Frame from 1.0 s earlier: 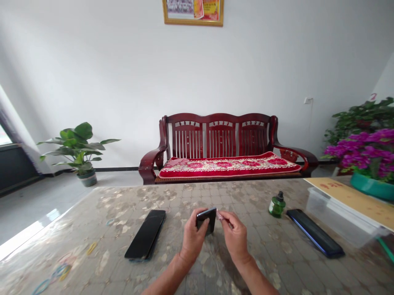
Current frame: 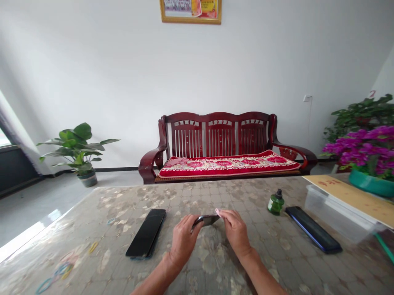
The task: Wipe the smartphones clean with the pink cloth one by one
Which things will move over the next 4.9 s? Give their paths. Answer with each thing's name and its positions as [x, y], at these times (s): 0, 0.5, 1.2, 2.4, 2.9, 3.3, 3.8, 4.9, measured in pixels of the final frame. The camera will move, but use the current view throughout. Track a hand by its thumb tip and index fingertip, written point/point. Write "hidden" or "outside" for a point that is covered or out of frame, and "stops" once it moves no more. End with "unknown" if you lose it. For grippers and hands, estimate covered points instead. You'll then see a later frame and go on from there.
black smartphone: [207, 220] [202, 225] [199, 234] [212, 245] [210, 247] [212, 246] [213, 245] [212, 243]
small pink cloth: [218, 211] [216, 210] [209, 222] [209, 222] [208, 235] [206, 221] [209, 220] [213, 223]
left hand: [201, 220]/[202, 221] [193, 232]/[194, 230] [194, 242]/[193, 227] [206, 272]/[208, 257] [208, 272]/[210, 260] [210, 270]/[209, 260] [210, 271]/[210, 259] [210, 270]/[210, 256]
right hand: [224, 215]/[216, 212] [222, 215]/[213, 212] [214, 225]/[206, 224] [214, 224]/[205, 221] [212, 234]/[206, 239] [210, 224]/[205, 228] [213, 222]/[207, 225] [218, 225]/[209, 225]

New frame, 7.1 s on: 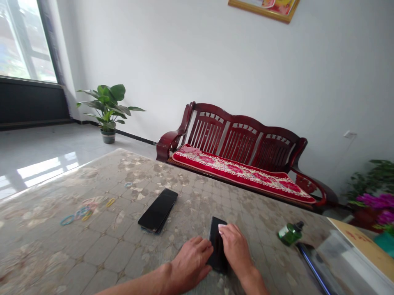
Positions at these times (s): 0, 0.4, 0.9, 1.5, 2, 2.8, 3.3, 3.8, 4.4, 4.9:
small pink cloth: [221, 228] [218, 223] [216, 220] [215, 219] [217, 221] [221, 232] [223, 228] [222, 227] [221, 224] [222, 220]
right hand: [224, 232]/[216, 230] [222, 227]/[215, 228] [220, 225]/[212, 225] [219, 222]/[211, 223] [220, 226]/[213, 226] [225, 235]/[217, 235] [228, 232]/[219, 231] [226, 231]/[218, 231] [225, 227]/[217, 227] [226, 224]/[219, 224]

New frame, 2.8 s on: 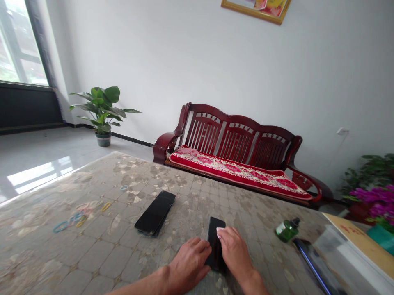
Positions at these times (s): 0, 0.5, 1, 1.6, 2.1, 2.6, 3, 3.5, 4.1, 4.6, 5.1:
small pink cloth: [219, 232] [221, 228] [220, 227] [219, 223] [220, 220] [220, 220] [219, 224] [219, 220] [216, 224] [213, 229] [212, 224]
right hand: [223, 235]/[215, 235] [226, 232]/[217, 231] [224, 230]/[216, 231] [223, 227]/[215, 227] [224, 224]/[217, 224] [224, 223]/[217, 224] [223, 228]/[215, 229] [223, 223]/[216, 224] [221, 226]/[213, 227] [217, 230]/[210, 233] [216, 226]/[209, 230]

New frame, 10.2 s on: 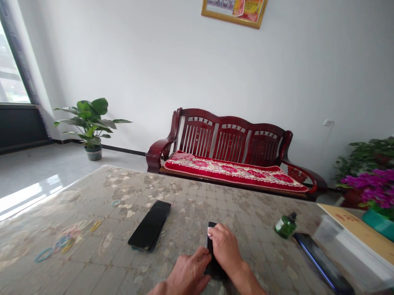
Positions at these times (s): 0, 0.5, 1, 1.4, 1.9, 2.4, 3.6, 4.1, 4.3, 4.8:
black smartphone: [212, 251] [211, 251] [210, 249] [211, 249] [212, 250] [214, 250] [215, 250] [214, 254] [213, 254] [214, 237]
small pink cloth: [210, 232] [208, 234] [208, 234] [208, 235] [211, 237] [215, 237] [221, 242] [222, 245] stops
left hand: [204, 281]/[212, 265] [204, 281]/[211, 267] [204, 281]/[211, 266] [204, 281]/[212, 264] [205, 281]/[213, 265] [205, 280]/[213, 265] [204, 278]/[212, 264] [204, 247]/[223, 239] [208, 244]/[227, 240] [199, 251]/[203, 226]
right hand: [214, 233]/[208, 238] [213, 235]/[206, 241] [213, 234]/[207, 241] [214, 236]/[207, 241] [216, 237]/[209, 243] [220, 237]/[214, 243] [225, 247]/[217, 248] [226, 249]/[219, 251] stops

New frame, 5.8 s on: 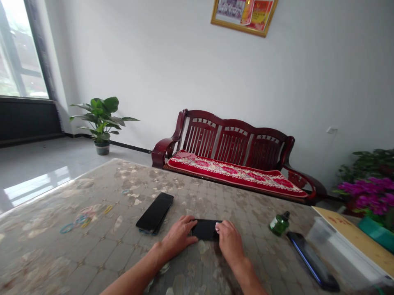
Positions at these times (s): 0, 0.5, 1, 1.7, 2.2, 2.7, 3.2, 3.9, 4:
small pink cloth: [218, 226] [212, 223] [209, 223] [211, 227] [210, 230] [207, 233] [209, 235] [220, 233] [221, 232]
right hand: [221, 228]/[215, 233] [216, 223]/[210, 227] [213, 225]/[207, 228] [214, 229]/[207, 231] [214, 232]/[207, 233] [212, 235]/[205, 236] [215, 236]/[208, 238] [224, 236]/[217, 238] [225, 233]/[218, 235]

